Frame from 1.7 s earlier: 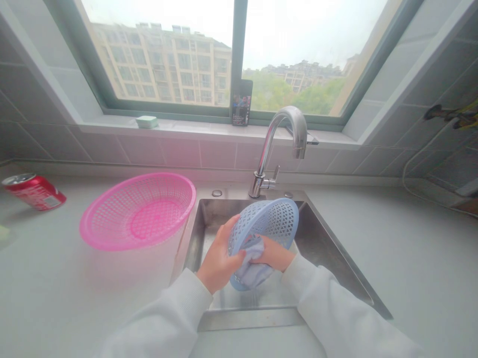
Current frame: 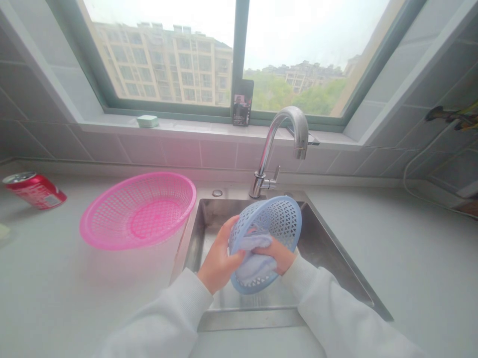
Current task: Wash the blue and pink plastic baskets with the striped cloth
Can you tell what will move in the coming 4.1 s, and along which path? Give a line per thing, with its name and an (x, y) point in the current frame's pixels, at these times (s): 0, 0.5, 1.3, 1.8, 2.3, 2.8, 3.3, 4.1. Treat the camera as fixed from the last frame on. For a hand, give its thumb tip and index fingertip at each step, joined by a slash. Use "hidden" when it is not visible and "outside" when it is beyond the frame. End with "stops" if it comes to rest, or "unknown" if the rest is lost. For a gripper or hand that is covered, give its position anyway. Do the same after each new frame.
pale striped cloth: (255, 257) (252, 265) (252, 265) (252, 267) (254, 266) (255, 267) (253, 267) (253, 270)
right hand: (245, 249)/(238, 238) (243, 262)/(236, 246) (243, 261)/(235, 247) (243, 266)/(235, 252) (244, 264)/(235, 248) (243, 265)/(233, 249) (243, 265)/(235, 250) (242, 267)/(231, 251)

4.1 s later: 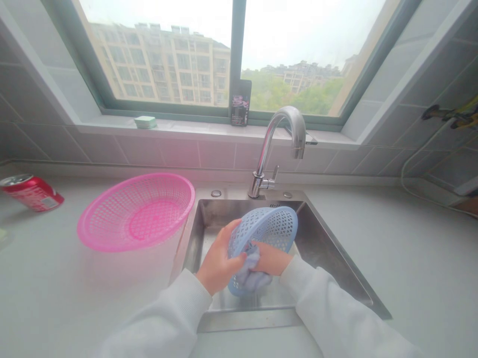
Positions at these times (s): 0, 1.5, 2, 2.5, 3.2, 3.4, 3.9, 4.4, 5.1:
blue plastic basket: (263, 243) (263, 241) (263, 243) (263, 242) (263, 241) (263, 242) (262, 233) (267, 246) (263, 247)
pale striped cloth: (252, 271) (252, 269) (252, 270) (251, 270) (251, 266) (251, 266) (266, 248) (262, 244) (250, 271)
left hand: (246, 252)/(240, 221) (246, 251)/(238, 221) (247, 253)/(239, 221) (246, 253)/(238, 221) (242, 244)/(235, 218) (248, 250)/(238, 220) (257, 269)/(241, 219) (250, 256)/(242, 220) (253, 258)/(243, 222)

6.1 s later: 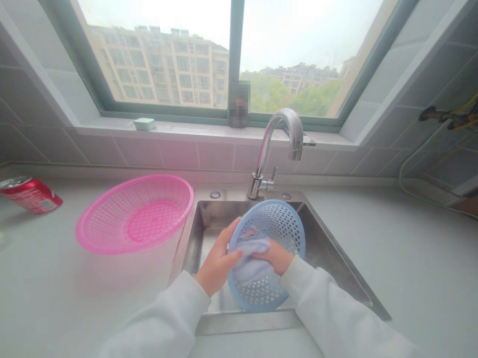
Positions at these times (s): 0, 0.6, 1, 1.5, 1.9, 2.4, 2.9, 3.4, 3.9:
blue plastic basket: (267, 253) (264, 250) (263, 252) (252, 249) (253, 234) (264, 254) (264, 249) (262, 241) (263, 238)
pale striped cloth: (252, 259) (248, 268) (249, 276) (261, 250) (255, 256) (248, 264) (257, 249) (257, 261) (266, 243)
left hand: (244, 247)/(241, 219) (239, 245)/(237, 220) (245, 248)/(241, 224) (253, 267)/(248, 232) (253, 257)/(240, 220) (242, 245)/(239, 222) (245, 250)/(241, 223) (249, 260)/(243, 225) (249, 259)/(241, 221)
right hand: (244, 254)/(240, 243) (240, 262)/(234, 251) (239, 274)/(227, 256) (251, 240)/(244, 233) unknown

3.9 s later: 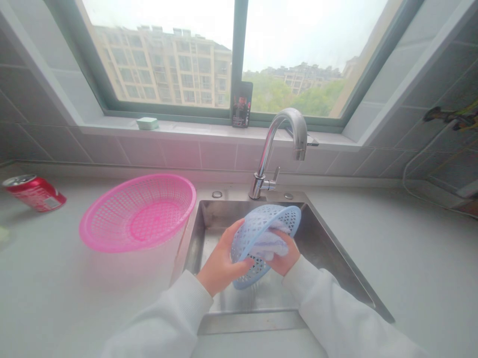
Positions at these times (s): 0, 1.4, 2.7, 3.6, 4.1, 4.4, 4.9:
blue plastic basket: (265, 239) (269, 251) (267, 242) (268, 243) (266, 245) (267, 239) (273, 242)
pale striped cloth: (268, 244) (259, 252) (253, 259) (252, 263) (250, 269) (255, 261) (265, 248)
left hand: (251, 260)/(244, 221) (249, 251)/(243, 224) (243, 247)/(235, 220) (245, 251)/(238, 222) (246, 254)/(239, 223) (255, 276)/(251, 229) (256, 267)/(245, 220)
right hand: (266, 227)/(255, 229) (249, 244)/(242, 238) (245, 254)/(239, 242) (243, 255)/(237, 242) (241, 266)/(234, 247) unknown

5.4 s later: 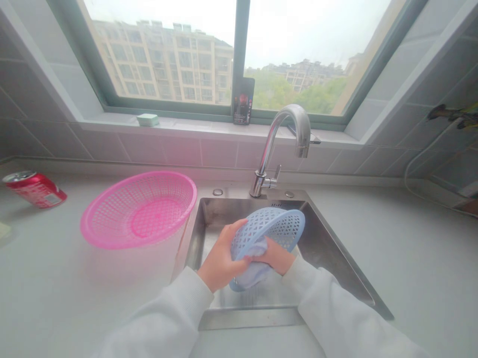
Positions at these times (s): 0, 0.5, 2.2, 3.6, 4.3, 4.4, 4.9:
blue plastic basket: (267, 241) (267, 241) (272, 244) (267, 250) (264, 254) (266, 252) (263, 241)
pale striped cloth: (253, 264) (252, 269) hidden (251, 262) (254, 260) (259, 247) (257, 265)
left hand: (251, 256)/(246, 221) (248, 252)/(240, 217) (254, 258)/(245, 218) (244, 246)/(245, 218) (249, 254)/(250, 225) (248, 252)/(249, 223) (253, 263)/(245, 219)
right hand: (245, 256)/(238, 240) (242, 267)/(231, 250) unknown

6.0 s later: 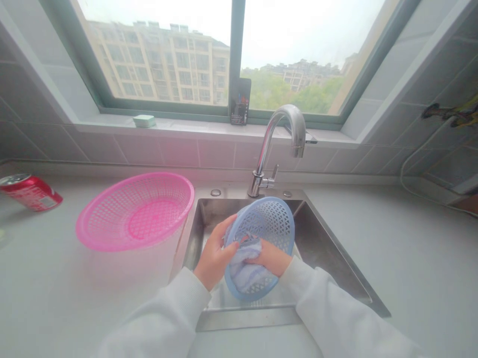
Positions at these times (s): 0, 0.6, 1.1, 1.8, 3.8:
blue plastic basket: (261, 246) (262, 239) (268, 244) (260, 247) (267, 231)
pale striped cloth: (247, 265) (255, 248) (258, 247) (252, 254) (250, 260)
left hand: (240, 241)/(237, 217) (245, 248)/(239, 218) (244, 251)/(243, 220) (243, 248)/(244, 223) (246, 243)/(253, 232)
right hand: (239, 259)/(237, 245) (249, 238)/(243, 230) (251, 237)/(245, 232) (244, 246)/(240, 233) (243, 245)/(237, 238)

